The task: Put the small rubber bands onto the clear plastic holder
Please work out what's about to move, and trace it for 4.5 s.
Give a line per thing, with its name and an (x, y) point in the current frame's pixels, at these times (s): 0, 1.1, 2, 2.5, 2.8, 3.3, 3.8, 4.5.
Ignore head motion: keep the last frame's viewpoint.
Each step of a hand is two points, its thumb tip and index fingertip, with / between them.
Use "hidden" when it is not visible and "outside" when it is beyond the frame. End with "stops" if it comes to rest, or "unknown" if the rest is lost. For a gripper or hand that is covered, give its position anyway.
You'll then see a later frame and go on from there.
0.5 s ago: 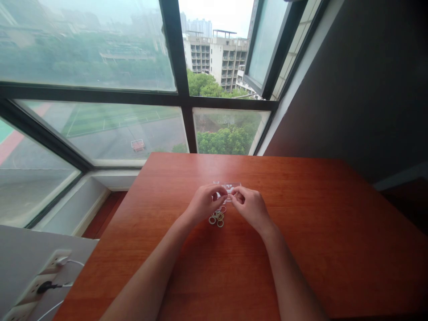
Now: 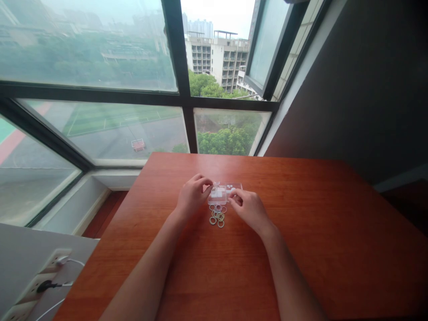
pale purple rubber band: (218, 208) (219, 210) (223, 204) (226, 195) hidden hidden hidden hidden
left hand: (211, 187)/(212, 188) (210, 188)/(213, 188) (211, 190)/(215, 189) (222, 196)/(224, 198) (217, 190)/(220, 189) (214, 189)/(217, 188) (216, 192)/(222, 190) (219, 190)/(221, 191)
right hand: (232, 200)/(231, 201) (225, 215)/(223, 217) (227, 206)/(223, 206) (230, 197)/(227, 195) (230, 203)/(227, 203) (228, 213)/(223, 214) (230, 201)/(226, 201) (233, 195)/(231, 194)

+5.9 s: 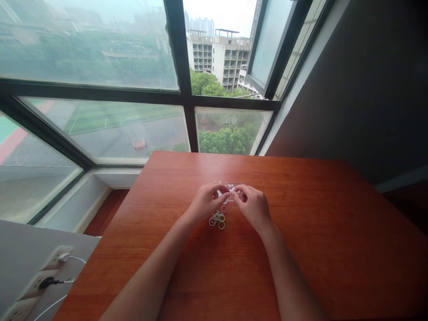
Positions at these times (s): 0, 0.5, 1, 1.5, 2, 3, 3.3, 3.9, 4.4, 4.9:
pink rubber band: (223, 209) (223, 209) (223, 209) (229, 210) (231, 194) hidden hidden hidden hidden hidden
left hand: (228, 194)/(229, 195) (220, 189)/(221, 189) (214, 185)/(215, 185) (212, 185)/(214, 185) (228, 196)/(229, 196) (216, 193)/(218, 193) (215, 192)/(217, 192) stops
right hand: (235, 194)/(234, 194) (234, 196)/(232, 196) (229, 207)/(228, 209) (230, 209)/(230, 211) (234, 196)/(233, 195) (226, 204)/(223, 198) (225, 204)/(224, 202) (226, 205)/(224, 200) (225, 198)/(224, 199) (229, 192)/(228, 193)

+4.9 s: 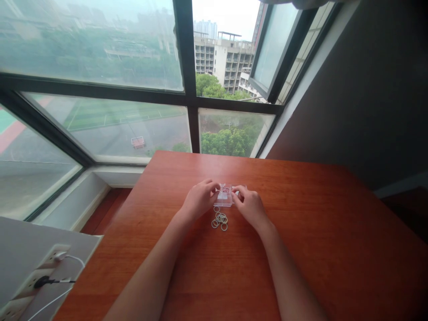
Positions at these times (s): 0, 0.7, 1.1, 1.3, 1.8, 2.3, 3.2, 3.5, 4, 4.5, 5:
light blue rubber band: (220, 217) (223, 215) (226, 203) (226, 198) (226, 198) hidden hidden hidden hidden hidden hidden
pale green rubber band: hidden hidden hidden hidden (222, 217) (222, 217) (223, 215) (223, 214) (225, 206) (227, 198) hidden
left hand: (216, 192)/(220, 192) (211, 191)/(213, 193) (217, 194)/(218, 196) (222, 199)/(222, 202) (223, 200)/(223, 203) (213, 194)/(215, 194) (213, 198)/(216, 199) (215, 197)/(216, 200) (217, 195)/(218, 196) (223, 198)/(225, 201) (215, 193)/(217, 193)
right hand: (233, 194)/(232, 194) (227, 214)/(224, 216) (228, 203)/(225, 204) (229, 200)/(227, 201) (229, 200)/(226, 200) (225, 213)/(222, 213) (230, 218)/(225, 220) (230, 218)/(225, 219) (229, 206)/(227, 207) (231, 199)/(230, 199) (226, 218)/(224, 219)

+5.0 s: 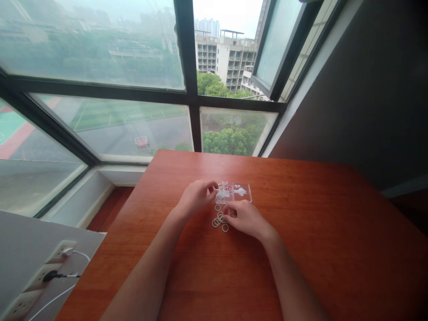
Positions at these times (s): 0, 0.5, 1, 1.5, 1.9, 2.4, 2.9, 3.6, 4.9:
pale green rubber band: (223, 215) (226, 201) (222, 194) (219, 196) hidden hidden hidden hidden hidden
pale green rubber band: hidden (220, 218) (220, 218) (220, 218) (220, 218) (221, 215) (228, 197) hidden hidden
left hand: (215, 192)/(218, 192) (221, 194)/(221, 197) (220, 195)/(221, 197) (215, 191)/(217, 192) (215, 190)/(217, 191) (215, 190)/(217, 191) (225, 199)/(225, 203) (217, 193)/(218, 194) (216, 192)/(217, 194)
right hand: (227, 217)/(224, 218) (230, 204)/(229, 205) (233, 198)/(232, 199) (232, 200)/(231, 201) (225, 213)/(224, 214) (225, 213)/(225, 217) (231, 200)/(231, 202) (235, 199)/(235, 200) (221, 223)/(220, 224)

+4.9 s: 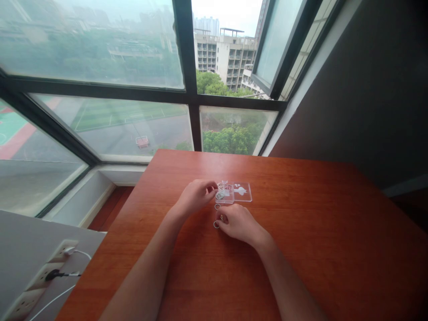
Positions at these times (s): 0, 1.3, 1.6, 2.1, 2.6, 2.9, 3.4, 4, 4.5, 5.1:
light blue rubber band: (217, 206) (217, 206) (217, 206) (217, 208) (220, 205) (227, 199) (225, 198) hidden hidden hidden
pale green rubber band: (225, 228) (225, 228) (225, 228) (225, 228) (225, 228) (225, 228) (225, 228) (225, 228) (223, 230) (229, 196)
left hand: (216, 191)/(217, 193) (216, 192)/(218, 193) (215, 190)/(217, 192) (215, 191)/(217, 192) (217, 197)/(219, 197) (219, 194)/(223, 195) (225, 196)/(225, 199) (214, 191)/(217, 192) (214, 191)/(217, 192) (225, 196)/(226, 198)
right hand: (221, 223)/(220, 224) (233, 196)/(232, 198) (225, 205)/(223, 205) (220, 211)/(219, 213) (224, 209)/(222, 210) (230, 200)/(228, 202) (228, 200)/(227, 201) (230, 211)/(228, 215) (229, 226)/(224, 229) (232, 197)/(231, 198)

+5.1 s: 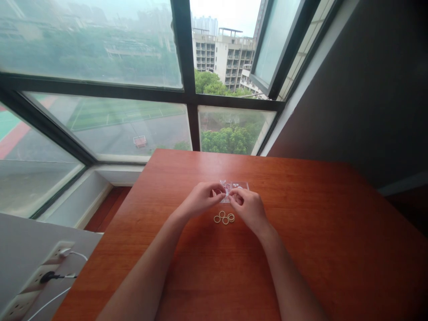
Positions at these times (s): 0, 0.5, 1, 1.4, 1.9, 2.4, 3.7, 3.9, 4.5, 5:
yellow rubber band: (231, 217) (231, 217) (231, 217) (231, 216) (231, 209) (232, 196) hidden hidden hidden hidden
yellow rubber band: (231, 218) (231, 218) (231, 218) (231, 218) (231, 218) (231, 218) (233, 199) (232, 196) (229, 196) (228, 196)
left hand: (224, 195)/(225, 198) (222, 195)/(224, 198) (215, 191)/(217, 191) (215, 191)/(217, 192) (216, 191)/(218, 192) (229, 198)/(230, 200) (223, 192)/(225, 193) (229, 196)/(231, 198) (224, 194)/(225, 195) (218, 190)/(221, 190)
right hand: (231, 197)/(230, 198) (231, 196)/(229, 196) (235, 194)/(233, 194) (234, 215)/(232, 216) (233, 207)/(233, 209) (235, 197)/(234, 197) (236, 200)/(234, 202) (236, 196)/(235, 197) (236, 197)/(235, 198) (227, 212)/(224, 213)

